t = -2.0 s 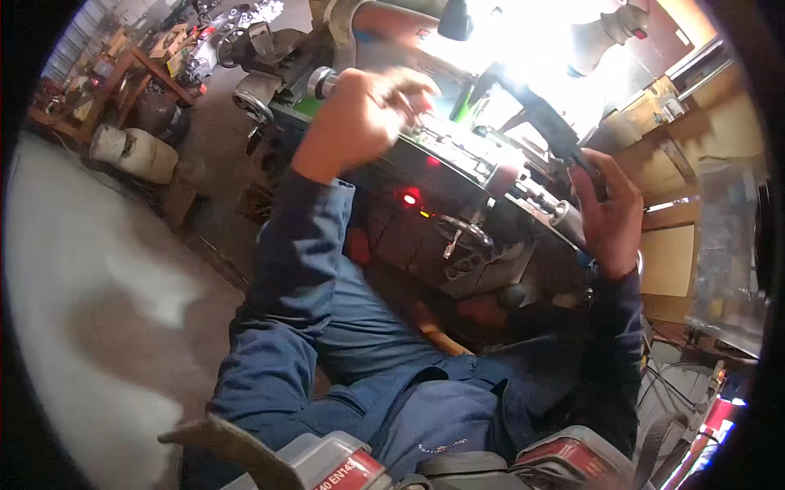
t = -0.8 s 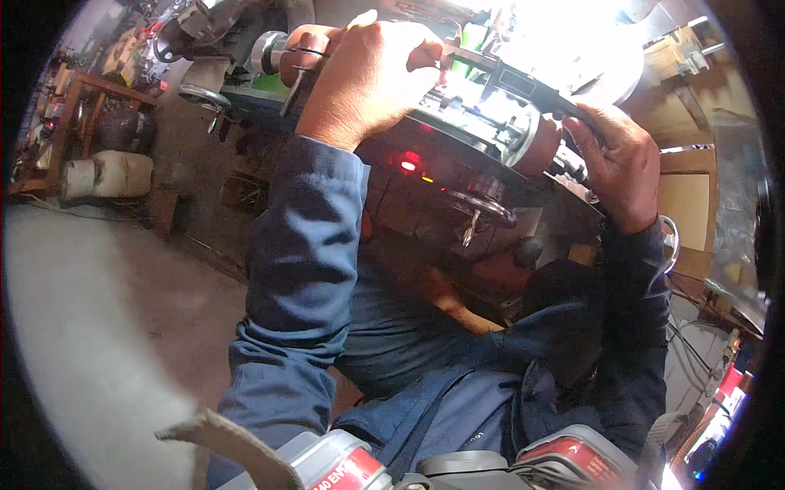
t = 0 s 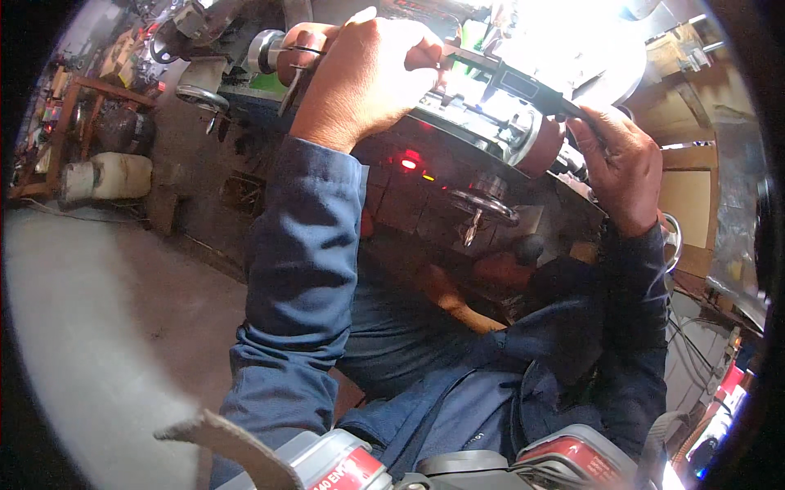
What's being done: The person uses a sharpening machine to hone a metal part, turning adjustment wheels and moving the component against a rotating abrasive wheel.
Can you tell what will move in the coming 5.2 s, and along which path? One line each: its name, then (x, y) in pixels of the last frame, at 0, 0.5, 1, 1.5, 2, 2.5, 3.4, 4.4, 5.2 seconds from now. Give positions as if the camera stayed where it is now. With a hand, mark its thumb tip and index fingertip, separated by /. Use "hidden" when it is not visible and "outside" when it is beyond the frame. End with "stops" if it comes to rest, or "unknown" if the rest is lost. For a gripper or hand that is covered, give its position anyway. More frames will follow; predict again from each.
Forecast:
dark digital caliper: (527, 88) (526, 87) (525, 91) (586, 249) (574, 312) (594, 310) (587, 338) hidden hidden
left hand: (435, 71)/(433, 54) (435, 71)/(430, 47) (429, 71)/(427, 53) (547, 243)/(559, 219) (608, 272)/(582, 311) (615, 254)/(595, 281) (584, 311)/(587, 300) (525, 318)/(522, 303) (327, 30)/(318, 16)
right hand: (580, 121)/(577, 104) (581, 118)/(577, 102) (580, 123)/(581, 107) (620, 261)/(602, 259) (592, 309)/(582, 312) (590, 334)/(607, 307) (592, 359)/(599, 343) (608, 362)/(612, 366) (673, 233)/(679, 217)

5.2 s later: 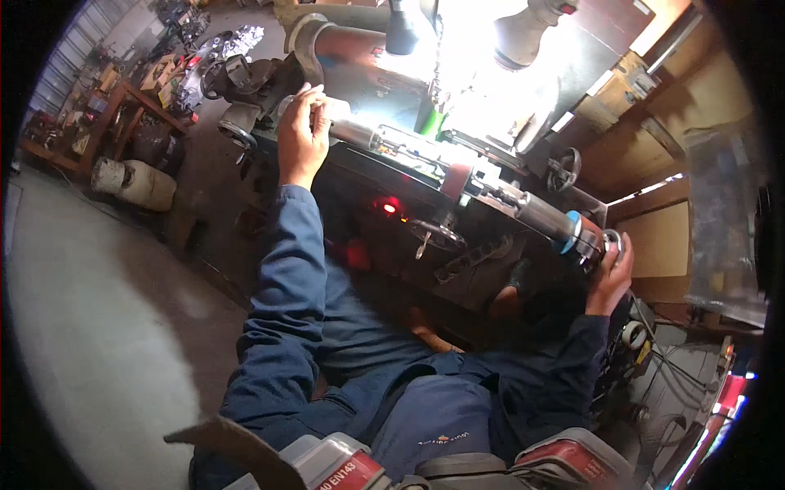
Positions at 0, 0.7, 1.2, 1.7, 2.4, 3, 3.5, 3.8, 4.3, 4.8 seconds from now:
camshaft holding fixture with orange collars: (459, 174) (470, 150) (479, 146) (477, 144) (477, 160) (438, 175) (450, 170) stops
large chrome spoked spindle handwheel: (607, 254) (614, 227) (613, 225) (605, 219) (618, 246) (604, 254) stops
chrome infeed handwheel with crank handle: (434, 234) (434, 234) (434, 234) (434, 234) (434, 234) (434, 234) (436, 242) (426, 247) (421, 248) (417, 246)
left hand: (327, 102)/(322, 91) (357, 70)/(350, 62) (359, 68)/(355, 56) (357, 70)/(356, 58) (339, 84)/(339, 72) (300, 117)/(294, 115) (409, 220)/(448, 228) (438, 255)/(442, 253) (437, 254)/(433, 246) (433, 271)/(435, 270)
right hand: (617, 245)/(626, 232) (659, 218)/(644, 198) (640, 209)/(627, 202) (640, 208)/(620, 187) (635, 242)/(638, 229) (562, 201)/(560, 202) (558, 188)/(552, 186) (582, 163)/(577, 168) (568, 195)/(561, 203) (577, 176)/(576, 174)

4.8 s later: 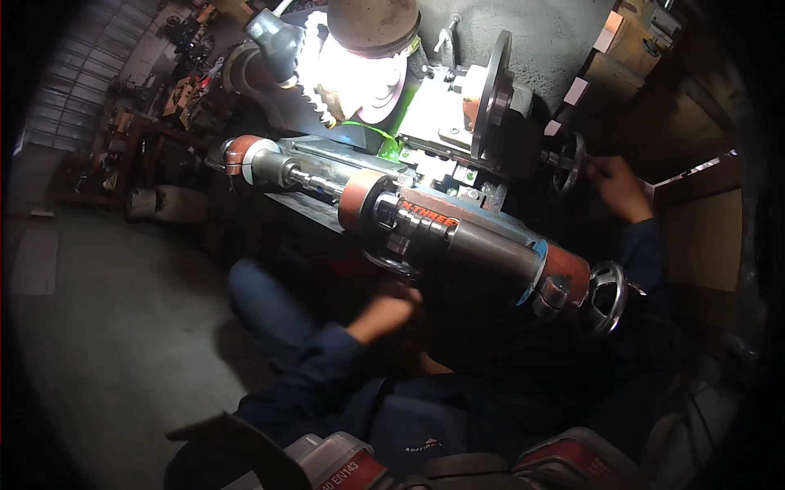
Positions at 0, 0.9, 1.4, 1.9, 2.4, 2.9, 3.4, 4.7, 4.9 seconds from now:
dark metal traverse handwheel: (569, 162) (576, 165) (564, 170) (572, 170) (564, 171) (566, 176) (559, 176) (568, 180) (568, 175)
left hand: (410, 292)/(414, 291) (391, 265)/(391, 261) (378, 247)/(368, 232) (371, 247)/(408, 241) (356, 259)/(361, 235) (402, 288)/(374, 253) (383, 284)/(387, 248) (352, 248)/(366, 224) (360, 233)/(401, 245)
right hand: (589, 168)/(591, 164) (588, 185)/(588, 185) (570, 173)/(569, 171) (570, 182)/(570, 181) (589, 155)/(584, 150) (578, 210)/(578, 208) (579, 188)/(573, 191) (580, 191)/(584, 204) (580, 188)/(581, 199)

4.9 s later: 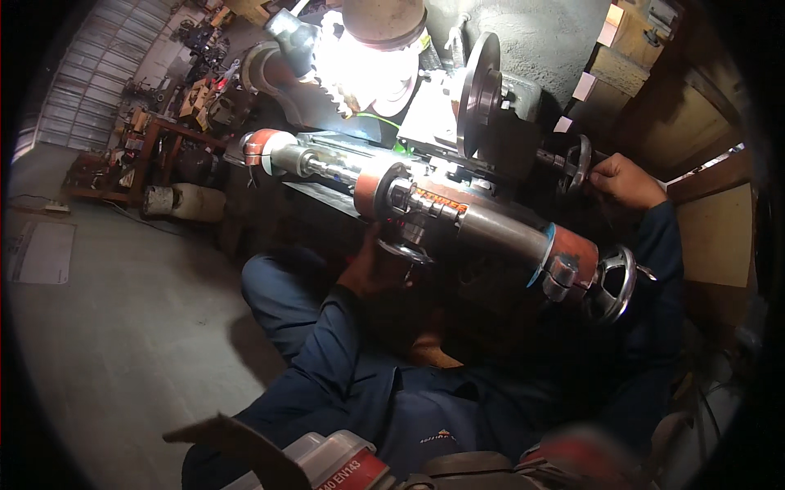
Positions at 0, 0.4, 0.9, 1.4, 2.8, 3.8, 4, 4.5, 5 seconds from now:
left hand: (378, 221)/(418, 235) (373, 235)/(395, 239) (398, 241)/(398, 219) (444, 295)/(424, 247) (387, 246)/(372, 231) (434, 259)/(396, 237) (409, 242)/(393, 227) (408, 256)/(404, 224) (427, 267)/(433, 237)
right hand: (591, 179)/(593, 191) (579, 182)/(584, 193) (587, 181)/(585, 172) (584, 174)/(581, 173) (576, 214)/(569, 209) (582, 213)/(579, 204) (578, 202)/(573, 191) (595, 201)/(597, 203) (590, 160)/(589, 157)

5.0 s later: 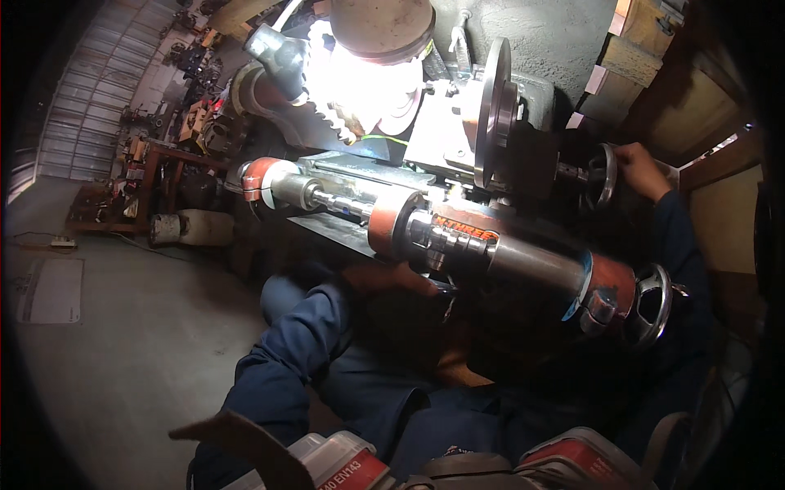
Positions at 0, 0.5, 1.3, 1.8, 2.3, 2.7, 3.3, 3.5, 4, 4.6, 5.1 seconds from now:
right hand: (608, 159)/(606, 156) (603, 187)/(597, 178) (613, 159)/(609, 157) (608, 188)/(604, 183) (620, 208)/(618, 202) (608, 176)/(602, 170) (624, 189)/(621, 183) (615, 179)/(610, 170) (624, 177)/(622, 176) (610, 191)/(606, 179) (625, 169)/(624, 159)

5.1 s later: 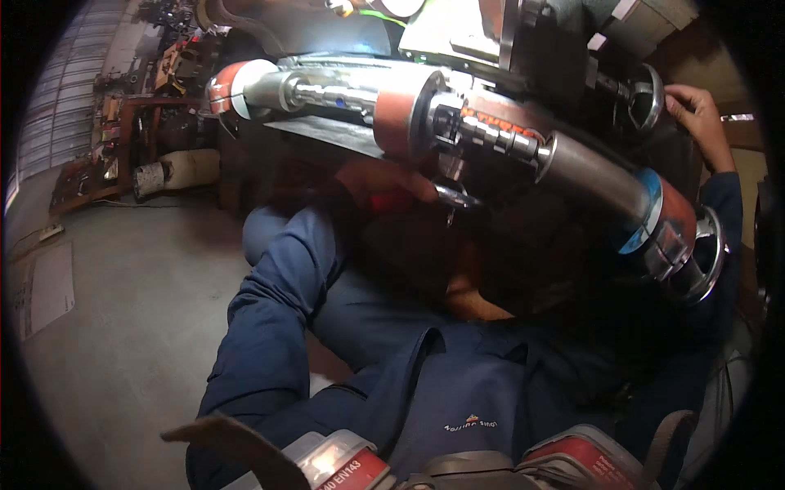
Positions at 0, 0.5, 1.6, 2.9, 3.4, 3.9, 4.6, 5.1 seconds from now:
left hand: (429, 193)/(435, 175) (433, 192)/(439, 180) (443, 190)/(451, 176) (438, 194)/(445, 174) (442, 191)/(450, 173) (436, 198)/(442, 175) (426, 181)/(429, 168) (429, 194)/(438, 177)
right hand: (665, 99)/(661, 91) (666, 96)/(661, 91) (658, 86)/(652, 79) (643, 139)/(640, 121) (655, 96)/(650, 91) (662, 97)/(658, 105) (650, 109)/(647, 106) (667, 87)/(659, 83)

